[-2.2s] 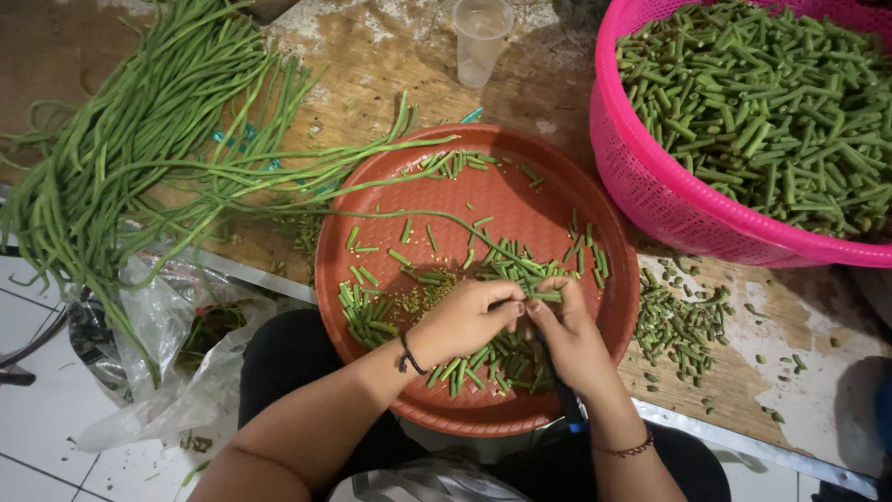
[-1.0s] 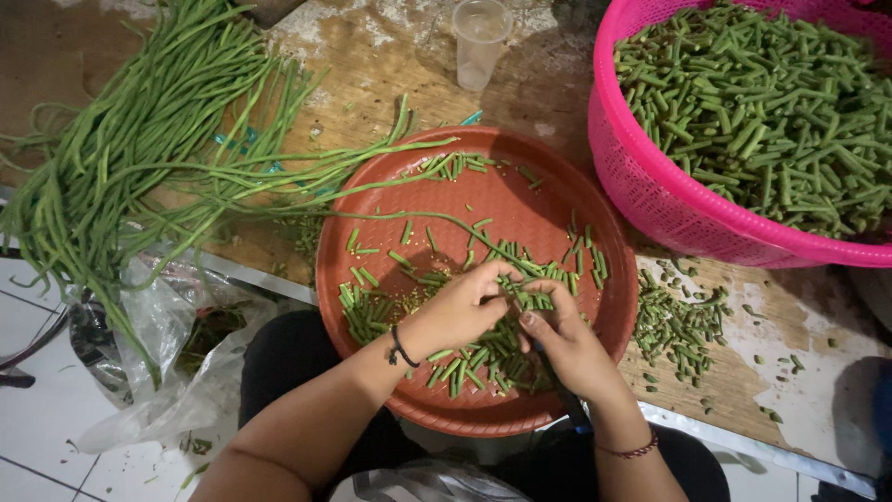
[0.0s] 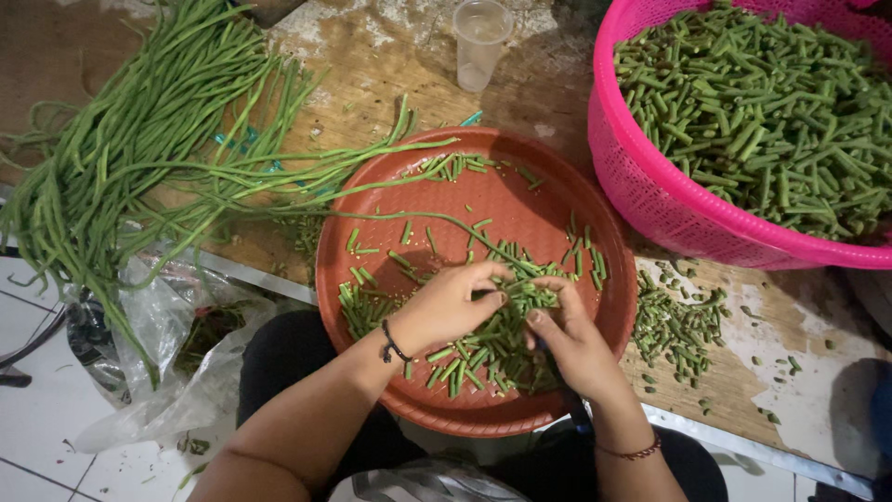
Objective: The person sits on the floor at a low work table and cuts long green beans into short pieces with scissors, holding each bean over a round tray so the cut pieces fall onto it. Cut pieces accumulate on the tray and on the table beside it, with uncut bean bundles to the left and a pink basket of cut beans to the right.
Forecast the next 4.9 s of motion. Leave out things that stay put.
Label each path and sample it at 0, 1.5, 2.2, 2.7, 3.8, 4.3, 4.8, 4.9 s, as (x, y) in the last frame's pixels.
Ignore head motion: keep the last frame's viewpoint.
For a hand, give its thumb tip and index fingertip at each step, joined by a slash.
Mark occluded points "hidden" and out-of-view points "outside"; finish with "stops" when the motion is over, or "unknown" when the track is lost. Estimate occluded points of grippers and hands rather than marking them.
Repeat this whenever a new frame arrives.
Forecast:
black and blue handled cutter: (569, 393) (562, 393) (570, 390) (565, 388) (567, 389) (554, 397) (568, 378) (572, 366)
short length of green bean: (511, 283) (531, 297) (519, 289) (533, 302) (526, 297) (502, 291) hidden hidden
left hand: (504, 299)/(512, 280) (513, 313)/(518, 303) (499, 293)/(506, 297) (509, 309)/(522, 304) (502, 302)/(509, 307) (499, 298)/(507, 300) (457, 266)/(461, 265) (400, 232)/(399, 228)
right hand: (530, 314)/(529, 287) (530, 311)/(532, 290) (536, 316)/(537, 280) (538, 298)/(545, 289) (539, 305)/(545, 291) (508, 322)/(509, 284) (531, 293)/(538, 274) (538, 289)/(545, 259)

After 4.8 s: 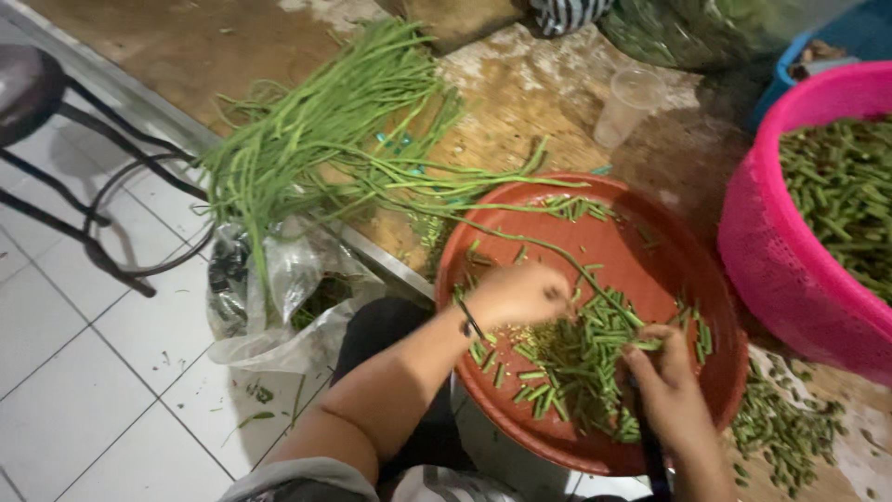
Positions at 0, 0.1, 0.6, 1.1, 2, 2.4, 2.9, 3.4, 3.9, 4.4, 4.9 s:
black and blue handled cutter: (649, 446) (655, 436) (715, 429) (710, 467) (693, 459) (745, 500) (786, 466) (744, 457) (649, 411) (637, 424) (609, 431)
long green bean: (514, 237) (514, 237) (514, 237) (516, 241) (557, 312) (548, 318) (724, 357) (602, 308) (580, 315) (477, 309) (491, 302)
left hand: (557, 304)/(559, 304) (512, 259)/(509, 255) (443, 216)/(440, 212) (614, 326)/(618, 327) (739, 370)/(746, 361) (754, 378)/(778, 372) (691, 361)/(707, 336) (482, 249)/(465, 193) (556, 301)/(560, 273) (592, 318)/(593, 324) (593, 324)/(596, 324)
right hand: (628, 350)/(638, 334) (636, 348)/(647, 322) (750, 345)/(762, 307) (736, 377)/(740, 338) (733, 387)/(748, 373) (793, 406)/(816, 392) (854, 397)/(859, 404) (773, 373)/(774, 379) (638, 327)/(639, 333) (652, 337)/(634, 320) (603, 353)/(605, 337)

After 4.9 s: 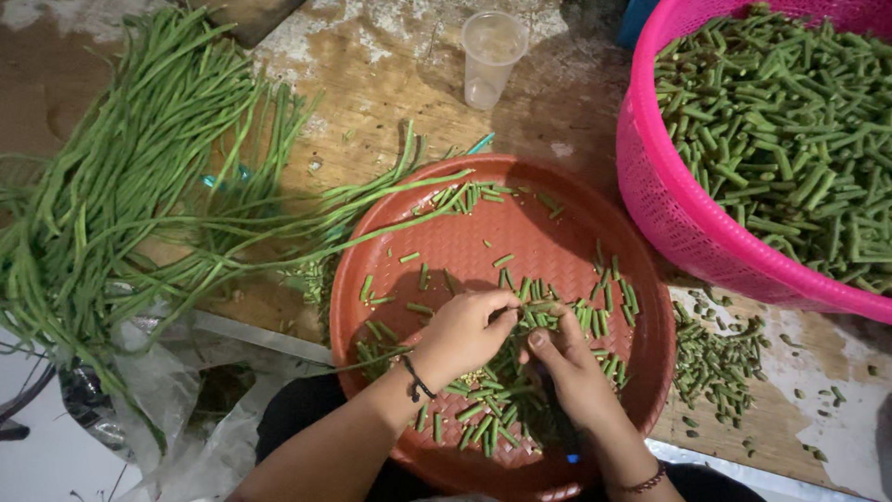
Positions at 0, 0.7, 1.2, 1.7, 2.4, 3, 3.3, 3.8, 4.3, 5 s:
left hand: (515, 314)/(518, 310) (511, 322)/(516, 296) (520, 324)/(522, 313) (513, 327)/(516, 300) (522, 334)/(522, 327) (515, 328)/(513, 319) (517, 329)/(518, 319) (520, 329)/(520, 317) (515, 326)/(515, 318) (523, 333)/(525, 317)

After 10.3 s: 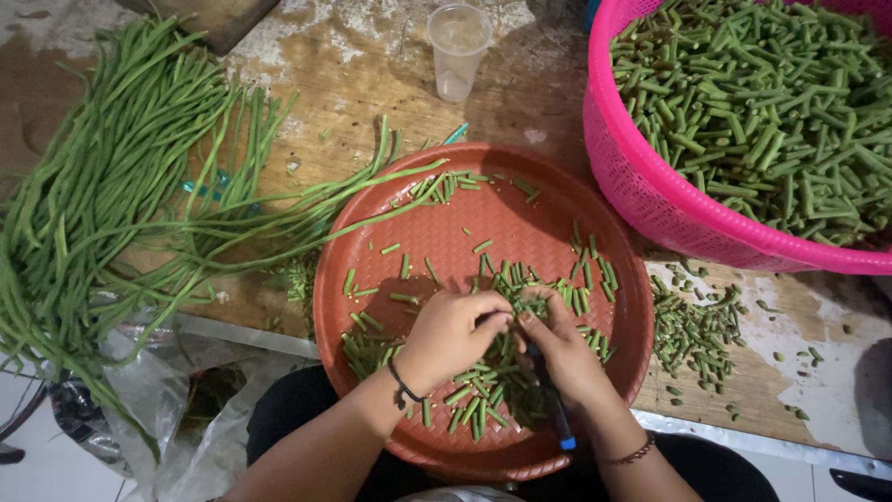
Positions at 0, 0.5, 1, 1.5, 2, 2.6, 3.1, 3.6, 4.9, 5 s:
long green bean: (516, 312) (507, 300) (517, 315) (510, 304) (519, 316) (508, 300) (516, 304) (507, 296) (515, 303) (515, 303)
left hand: (504, 316)/(505, 311) (495, 312)/(491, 306) (506, 324)/(506, 317) (497, 314)/(493, 304) (507, 320)/(508, 312) (496, 309)/(495, 302) (506, 320)/(505, 313) (497, 316)/(499, 291) (500, 313)/(499, 303) (503, 314)/(501, 305)

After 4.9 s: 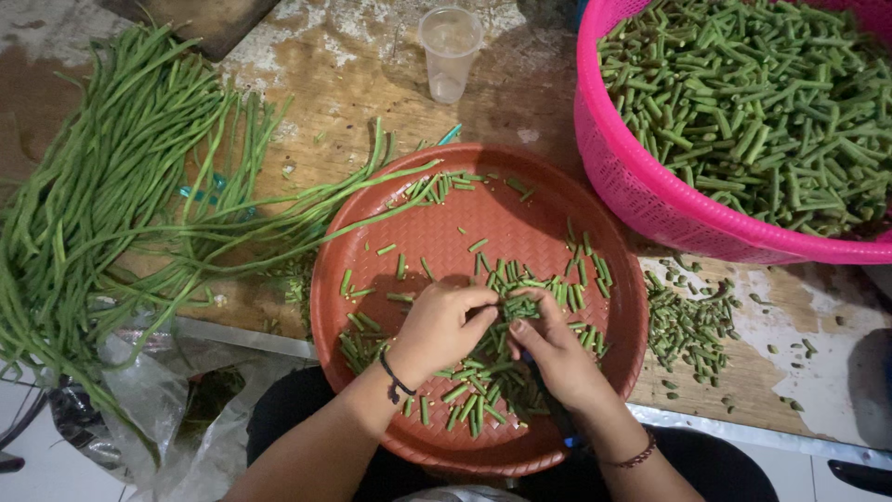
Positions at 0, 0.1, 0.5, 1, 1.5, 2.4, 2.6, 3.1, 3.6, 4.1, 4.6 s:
black and blue handled cutter: (552, 402) (549, 399) (552, 400) (557, 401) (556, 396) (564, 383) (561, 380) (558, 366) (581, 364) (657, 383) (654, 373)
left hand: (495, 311)/(494, 301) (498, 311)/(496, 302) (497, 308)/(494, 299) (493, 313)/(497, 316) (493, 316)/(504, 312) (495, 296)/(496, 288) (504, 299)/(501, 289) (510, 305)/(505, 299) (290, 226)/(285, 229) (419, 165)/(416, 166) (456, 186)/(455, 183)
right hand: (512, 323)/(507, 302) (513, 321)/(509, 303) (517, 324)/(508, 301) (517, 323)/(512, 299) (523, 309)/(519, 291) (529, 310)/(527, 280) (526, 308)/(523, 282) (525, 289)/(524, 278) (553, 289)/(541, 251) (623, 310)/(601, 270) (637, 292)/(633, 241)

